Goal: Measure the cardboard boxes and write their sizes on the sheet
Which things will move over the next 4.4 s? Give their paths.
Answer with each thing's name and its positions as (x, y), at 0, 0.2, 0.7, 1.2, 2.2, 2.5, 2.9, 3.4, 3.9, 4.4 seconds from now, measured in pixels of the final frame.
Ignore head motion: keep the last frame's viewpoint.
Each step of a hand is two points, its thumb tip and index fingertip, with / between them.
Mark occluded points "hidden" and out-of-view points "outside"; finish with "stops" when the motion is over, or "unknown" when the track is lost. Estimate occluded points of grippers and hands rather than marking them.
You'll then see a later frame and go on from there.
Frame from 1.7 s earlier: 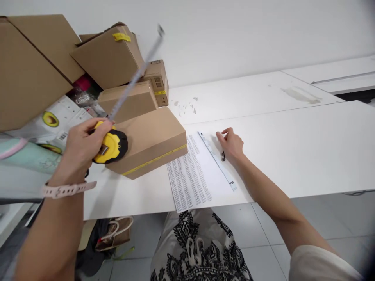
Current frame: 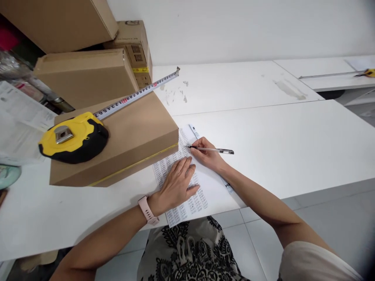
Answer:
black and clear pen: (211, 149) (210, 142) (208, 142) (208, 143) (209, 142) (209, 141) (211, 141) (210, 142) (210, 142) (214, 139)

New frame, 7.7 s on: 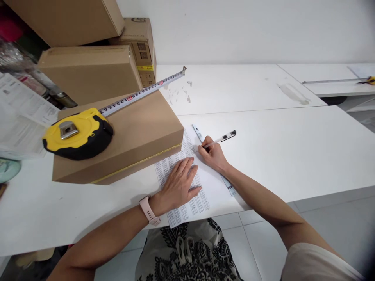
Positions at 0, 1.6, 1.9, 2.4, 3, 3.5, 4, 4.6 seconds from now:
yellow and black tape measure: (79, 134) outside (8, 147) outside outside outside outside (154, 225)
black and clear pen: (217, 141) (199, 173) stops
left hand: (200, 187)/(197, 167) outside outside outside outside outside outside/(164, 273) (113, 242)/(173, 215)
right hand: (198, 147)/(204, 148) (220, 129)/(213, 121) (198, 112)/(187, 102) (164, 118)/(156, 99) (164, 122)/(154, 116) (162, 107)/(154, 100) (119, 101)/(111, 96) (118, 98)/(117, 101)

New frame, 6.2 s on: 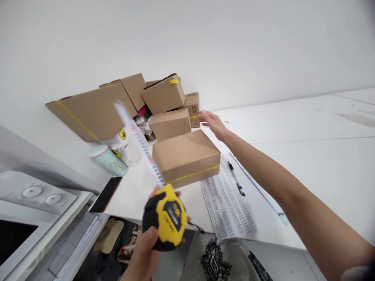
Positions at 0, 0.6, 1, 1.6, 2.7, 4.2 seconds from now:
yellow and black tape measure: (165, 219) (132, 188) (157, 206) (223, 214) (238, 230) (166, 145)
black and clear pen: (236, 178) (236, 178) (236, 178) (236, 178) (236, 178) (264, 154)
left hand: (159, 220)/(162, 187) (121, 193)/(134, 169) (142, 208)/(157, 177) (208, 192)/(235, 198) (228, 209)/(241, 206) (182, 153)/(170, 131)
right hand: (203, 112)/(198, 117) (214, 141)/(211, 133) (210, 132)/(213, 123) (182, 129)/(186, 135) (179, 133)/(185, 134) (255, 159)/(246, 156)

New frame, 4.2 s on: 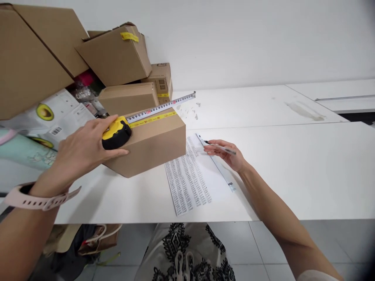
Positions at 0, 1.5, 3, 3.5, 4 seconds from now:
yellow and black tape measure: (116, 133) (106, 134) stops
black and clear pen: (220, 147) (213, 146) stops
left hand: (130, 145)/(113, 113) (202, 184)/(198, 166) stops
right hand: (215, 148)/(209, 144) (197, 151)/(202, 154) (198, 156)/(202, 158) stops

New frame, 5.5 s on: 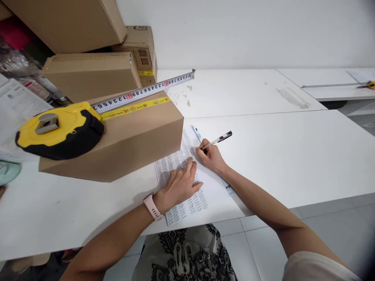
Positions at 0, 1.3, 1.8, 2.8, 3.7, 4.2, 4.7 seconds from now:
yellow and black tape measure: (60, 131) (60, 131) (60, 131) (60, 131) (60, 131) (62, 130) outside
black and clear pen: (214, 142) (214, 141) (215, 141) (216, 141) (195, 157) stops
left hand: (201, 182)/(194, 163) (201, 182)/(195, 163) (201, 182)/(195, 163) (201, 182)/(195, 162) (140, 172)/(132, 163) (95, 141)/(3, 107) outside
right hand: (196, 149)/(201, 152) (197, 149)/(202, 152) (198, 149)/(203, 151) (197, 149)/(203, 151) (211, 143)/(202, 133) (218, 149)/(213, 139) (220, 153)/(214, 146)

